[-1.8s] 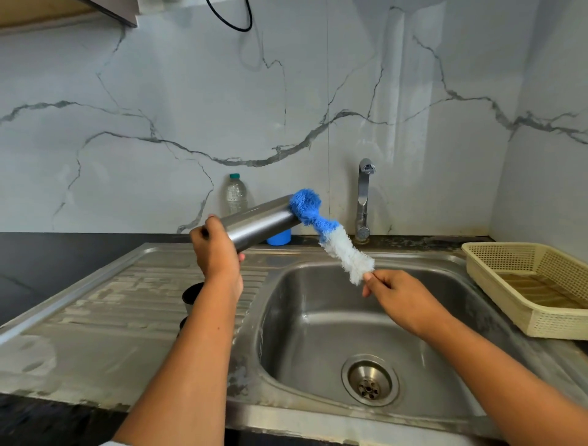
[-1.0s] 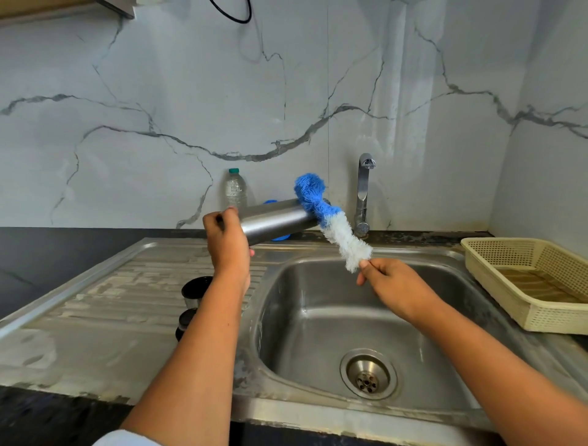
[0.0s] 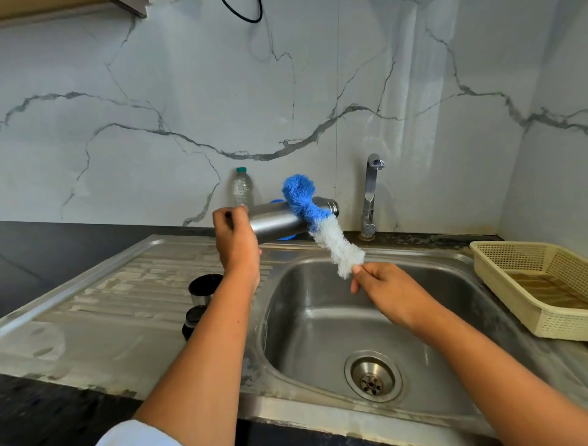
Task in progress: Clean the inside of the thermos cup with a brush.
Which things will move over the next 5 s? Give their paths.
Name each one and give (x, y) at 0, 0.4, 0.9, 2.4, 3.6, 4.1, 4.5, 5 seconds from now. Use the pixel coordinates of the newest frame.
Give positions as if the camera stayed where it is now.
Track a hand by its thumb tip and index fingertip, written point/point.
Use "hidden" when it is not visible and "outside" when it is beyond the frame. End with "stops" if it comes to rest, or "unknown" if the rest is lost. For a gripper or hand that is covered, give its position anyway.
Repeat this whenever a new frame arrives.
stainless steel thermos: (278, 219) (273, 216) (286, 214) (279, 202) (294, 211) (265, 210) (270, 212) (289, 220)
blue and white bottle brush: (334, 239) (328, 246) (318, 241) (298, 262) (315, 247) (336, 246) (354, 238) (364, 231)
left hand: (240, 209)/(243, 211) (224, 203)/(238, 209) (241, 206)/(248, 210) (239, 213)/(253, 214) (243, 216)/(247, 214) (218, 213)/(223, 210) (224, 213)/(230, 210) (240, 211)/(247, 212)
right hand: (354, 264)/(354, 293) (349, 272)/(350, 302) (340, 269)/(342, 300) (327, 288)/(334, 319) (336, 275)/(345, 307) (359, 273)/(368, 302) (375, 264)/(381, 292) (382, 257)/(385, 284)

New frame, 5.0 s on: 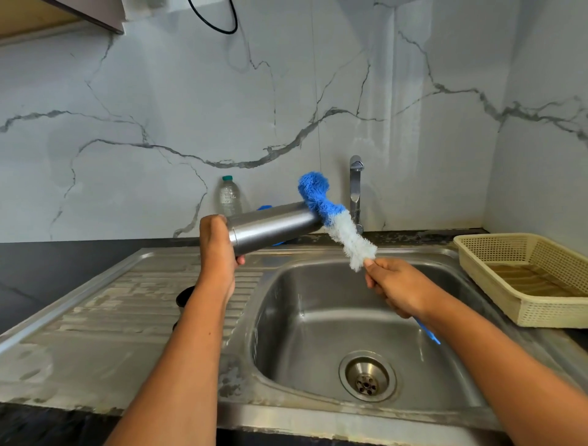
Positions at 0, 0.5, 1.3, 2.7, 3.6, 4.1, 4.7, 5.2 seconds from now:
stainless steel thermos: (273, 226) (301, 250) (297, 246) (247, 224) (256, 222) (256, 222) (251, 221) (271, 220)
blue and white bottle brush: (346, 233) (352, 222) (345, 225) (333, 243) (327, 241) (320, 243) (312, 255) (307, 245)
left hand: (223, 220)/(230, 221) (249, 222)/(257, 231) (246, 216)/(258, 235) (196, 227)/(205, 228) (204, 223)/(212, 223) (207, 221)/(216, 220) (201, 222)/(210, 220) (225, 220)/(229, 216)
right hand: (366, 257)/(370, 284) (369, 251)/(363, 271) (361, 256)/(356, 278) (356, 271)/(361, 296) (348, 269)/(359, 293) (342, 272)/(352, 296) (336, 282)/(351, 306) (330, 274)/(342, 298)

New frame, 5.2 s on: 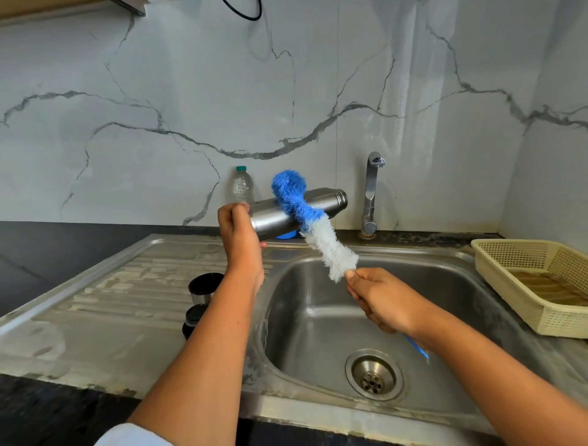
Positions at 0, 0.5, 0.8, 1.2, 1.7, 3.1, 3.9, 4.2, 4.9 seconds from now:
stainless steel thermos: (288, 212) (282, 212) (296, 216) (293, 201) (284, 202) (330, 237) (321, 235) (288, 213) (288, 212)
blue and white bottle brush: (325, 239) (327, 250) (327, 250) (315, 258) (302, 258) (387, 207) (369, 209) (316, 245) (304, 254)
left hand: (242, 209)/(247, 205) (240, 210)/(244, 208) (252, 210)/(255, 208) (250, 213)/(260, 212) (248, 214)/(257, 214) (286, 223)/(290, 207) (266, 217)/(277, 228) (249, 217)/(260, 220) (254, 219)/(261, 220)
right hand: (347, 270)/(359, 295) (352, 279)/(367, 302) (351, 280)/(365, 304) (341, 289)/(356, 312) (330, 289)/(345, 311) (400, 245)/(392, 264) (389, 246)/(381, 263) (347, 271)/(350, 291) (335, 282)/(342, 303)

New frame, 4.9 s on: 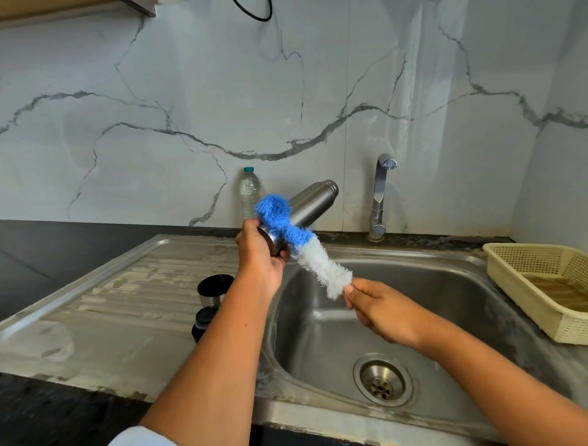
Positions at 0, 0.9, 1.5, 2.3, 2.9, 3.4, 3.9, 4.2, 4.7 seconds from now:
stainless steel thermos: (298, 213) (293, 214) (292, 209) (290, 212) (285, 211) (295, 210) (293, 215) (301, 223) (331, 243)
blue and white bottle brush: (315, 257) (332, 262) (336, 260) (350, 256) (364, 247) (378, 232) (387, 236) (389, 231) (396, 207)
left hand: (264, 221)/(270, 222) (245, 220)/(251, 220) (238, 220)/(248, 222) (236, 217)/(243, 217) (231, 217)/(237, 213) (239, 213)/(244, 210) (239, 211)/(244, 207) (249, 210)/(254, 204) (279, 213)/(284, 212)
right hand: (347, 285)/(353, 307) (357, 289)/(365, 315) (360, 286)/(369, 310) (370, 282)/(379, 309) (384, 274)/(391, 301) (396, 261)/(398, 287) (408, 262)/(410, 285) (413, 256)/(409, 281) (416, 242)/(405, 267)

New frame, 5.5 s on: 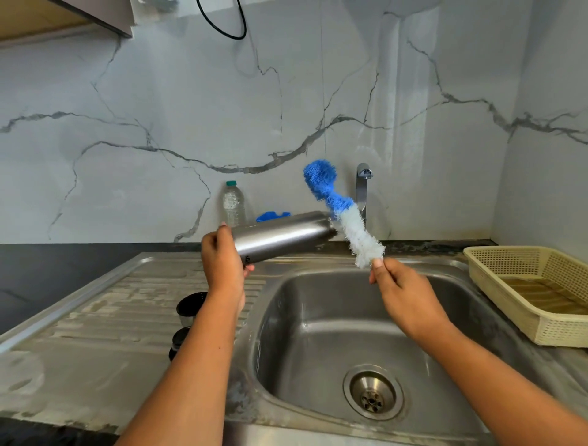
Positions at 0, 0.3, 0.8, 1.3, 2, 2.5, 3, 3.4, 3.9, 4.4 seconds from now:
stainless steel thermos: (281, 236) (259, 233) (269, 233) (267, 234) (271, 233) (283, 233) (271, 228) (276, 229) (293, 229) (279, 219)
blue and white bottle brush: (354, 227) (338, 254) (346, 250) (343, 250) (338, 257) (328, 253) (322, 265) (317, 270) (308, 263) (302, 276)
left hand: (224, 226)/(232, 230) (208, 230)/(214, 233) (216, 229)/(224, 231) (213, 231)/(220, 231) (223, 229)/(227, 229) (235, 229)/(238, 230) (226, 228)/(229, 228) (231, 230)/(233, 228) (249, 233)/(249, 232) (239, 234)/(244, 234)
right hand: (377, 257)/(372, 282) (364, 280)/(370, 308) (367, 277)/(376, 307) (365, 278)/(371, 306) (360, 284)/(373, 313) (349, 281)/(362, 309) (347, 290)/(364, 316) (341, 298)/(358, 323) (329, 292)/(346, 316) (329, 305)/(347, 330)

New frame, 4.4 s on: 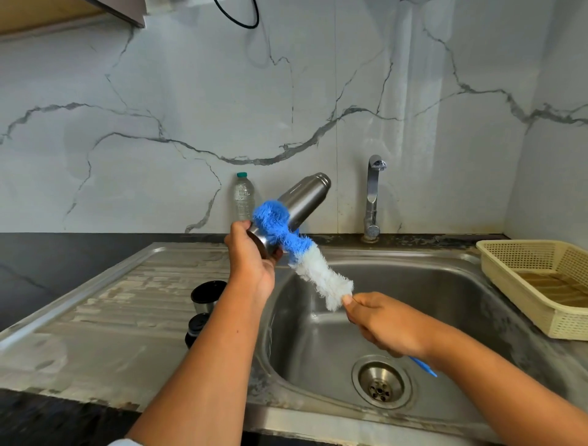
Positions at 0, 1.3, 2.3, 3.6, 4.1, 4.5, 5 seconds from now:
stainless steel thermos: (290, 211) (306, 222) (301, 235) (274, 223) (298, 213) (295, 219) (287, 229)
blue and white bottle brush: (314, 267) (368, 238) (388, 221) (349, 244) (309, 263) (372, 230) (345, 239)
left hand: (251, 224)/(255, 225) (271, 221)/(269, 222) (246, 224)/(253, 224) (227, 226)/(238, 233) (251, 224)/(263, 224) (254, 223)/(262, 231) (289, 222)/(299, 227)
right hand: (341, 295)/(359, 319) (388, 265)/(396, 295) (409, 249)/(401, 273) (375, 271)/(381, 299) (336, 291)/(356, 320) (391, 256)/(386, 276) (371, 270)/(370, 287)

